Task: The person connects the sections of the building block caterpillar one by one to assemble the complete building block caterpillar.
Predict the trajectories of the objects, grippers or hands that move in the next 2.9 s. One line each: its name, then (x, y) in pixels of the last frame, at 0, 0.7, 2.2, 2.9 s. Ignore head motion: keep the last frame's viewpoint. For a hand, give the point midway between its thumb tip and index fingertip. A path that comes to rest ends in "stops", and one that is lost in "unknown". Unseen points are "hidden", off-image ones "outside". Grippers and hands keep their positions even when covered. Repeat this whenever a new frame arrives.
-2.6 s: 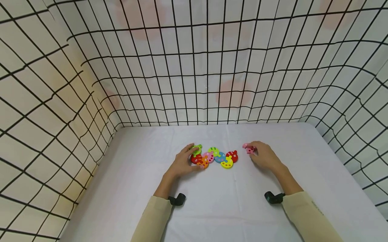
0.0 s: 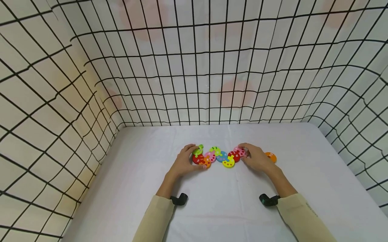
orange caterpillar block: (271, 157) (269, 157) (267, 158) (256, 155)
right hand: (242, 152) (264, 155) (266, 158) (255, 154)

